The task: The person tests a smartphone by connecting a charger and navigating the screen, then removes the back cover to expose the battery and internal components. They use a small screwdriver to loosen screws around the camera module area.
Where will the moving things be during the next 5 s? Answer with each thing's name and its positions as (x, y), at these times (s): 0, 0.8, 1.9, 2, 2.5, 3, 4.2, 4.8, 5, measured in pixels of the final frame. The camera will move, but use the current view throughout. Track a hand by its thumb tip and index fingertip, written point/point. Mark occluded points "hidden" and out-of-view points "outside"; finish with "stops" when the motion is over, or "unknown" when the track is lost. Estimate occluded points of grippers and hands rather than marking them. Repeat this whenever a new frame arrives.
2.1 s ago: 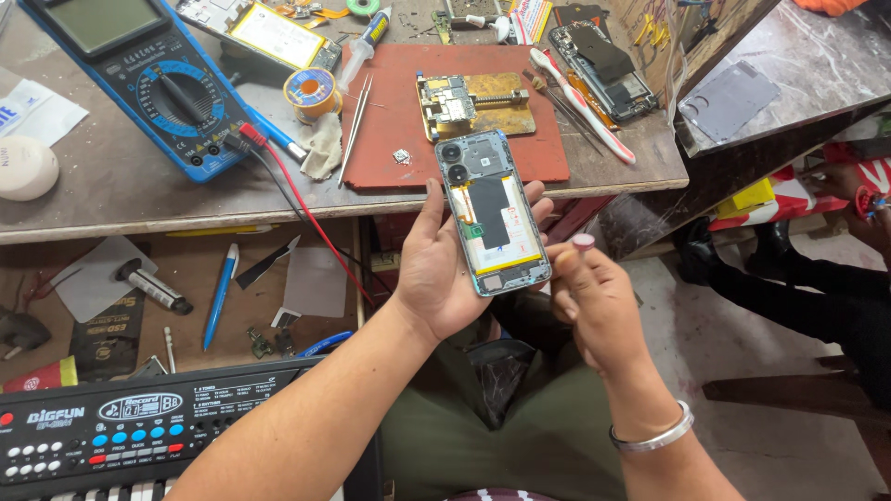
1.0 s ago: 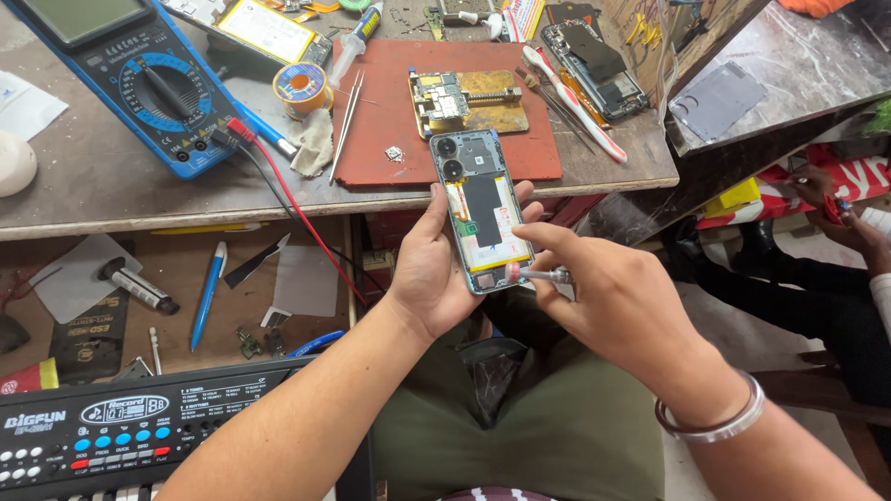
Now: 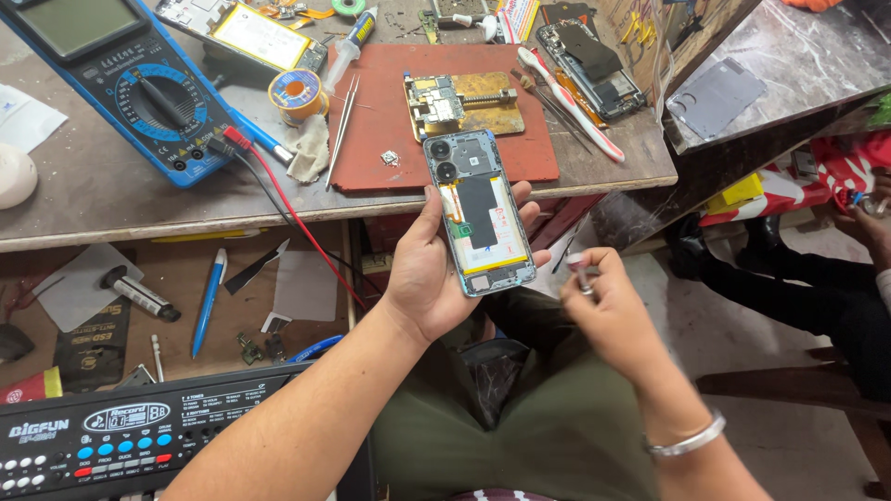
small silver screwdriver with pink cap: (582, 278) (626, 242) (568, 257) (568, 258) (571, 260) (575, 257) (572, 259) (583, 240) (588, 246)
right hand: (559, 287)/(572, 263) (621, 256)/(690, 191) (582, 272)/(607, 231) (562, 278)/(608, 232) (579, 258)/(608, 233) (599, 267)/(614, 237) (591, 252)/(622, 230) (558, 258)/(628, 202) (580, 257)/(642, 210)

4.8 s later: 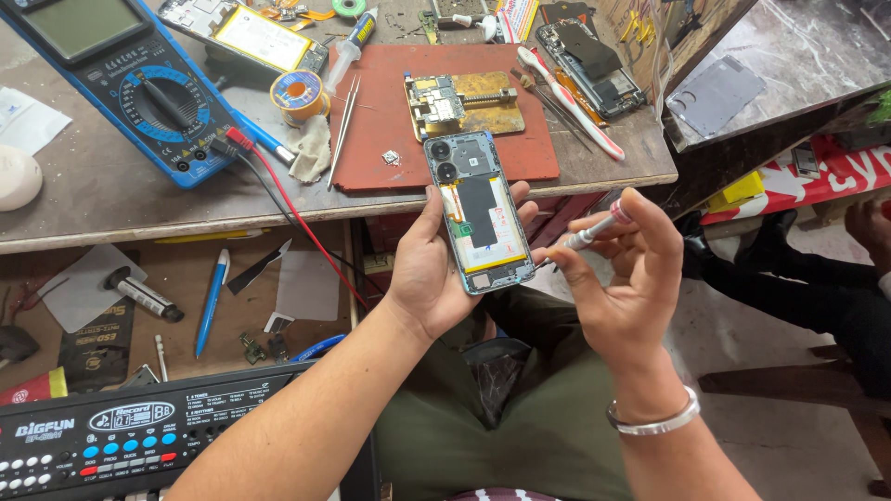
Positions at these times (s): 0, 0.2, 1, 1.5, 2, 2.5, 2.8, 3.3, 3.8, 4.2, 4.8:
small silver screwdriver with pink cap: (583, 238) (589, 243) (547, 254) (531, 263) (523, 271) (525, 270) (528, 269) (534, 261) (536, 259) (537, 256) (535, 244)
right hand: (559, 256)/(629, 200) (581, 255)/(642, 207) (542, 269)/(593, 209) (529, 282)/(568, 229) (522, 291)/(548, 249) (537, 266)/(558, 238) (535, 269)/(561, 239) (549, 268)/(566, 229) (519, 271)/(567, 217) (526, 276)/(578, 213) (550, 267)/(531, 184)

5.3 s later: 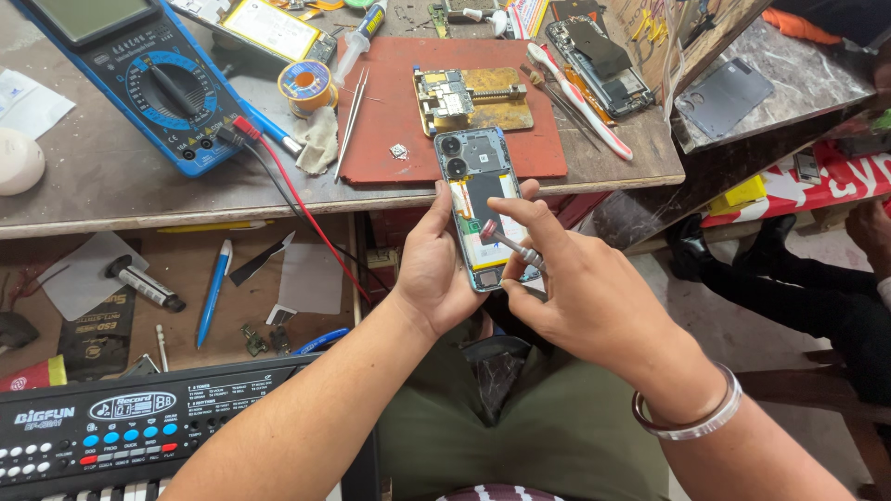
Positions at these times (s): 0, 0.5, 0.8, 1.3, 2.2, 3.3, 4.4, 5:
small silver screwdriver with pink cap: (522, 252) (504, 255) (511, 243) (481, 244) (536, 240) (504, 288) (499, 289) (510, 286)
left hand: (439, 176)/(511, 166) (441, 180)/(513, 173) (443, 180)/(507, 176) (438, 183)/(517, 187) (439, 178)/(520, 178) (441, 181)/(517, 181) stops
right hand: (511, 287)/(500, 200) (508, 277)/(500, 215) (504, 273)/(519, 215) (462, 260)/(484, 191) (523, 255)/(581, 182) (487, 312)/(518, 275) (505, 301)/(512, 278) (495, 293)/(519, 258)

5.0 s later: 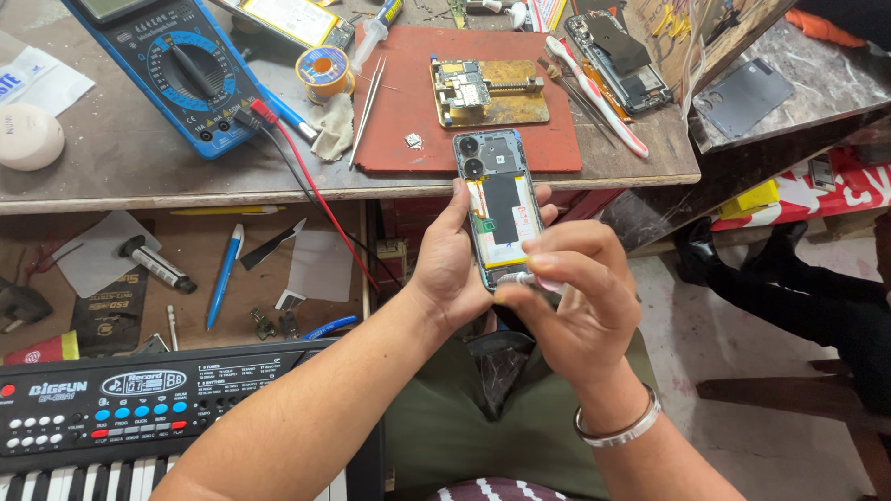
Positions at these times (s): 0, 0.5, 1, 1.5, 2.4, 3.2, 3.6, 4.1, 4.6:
small silver screwdriver with pink cap: (522, 278) (530, 279) (548, 239) (555, 243) (479, 280) (522, 285) (563, 271) (570, 278) (553, 239)
right hand: (506, 285)/(533, 250) (509, 277)/(532, 249) (529, 258)/(601, 179) (550, 260)/(555, 171) (496, 287)/(492, 255) (526, 303)/(534, 265) (568, 295)/(573, 263) (581, 301)/(548, 253) (538, 256)/(606, 186)

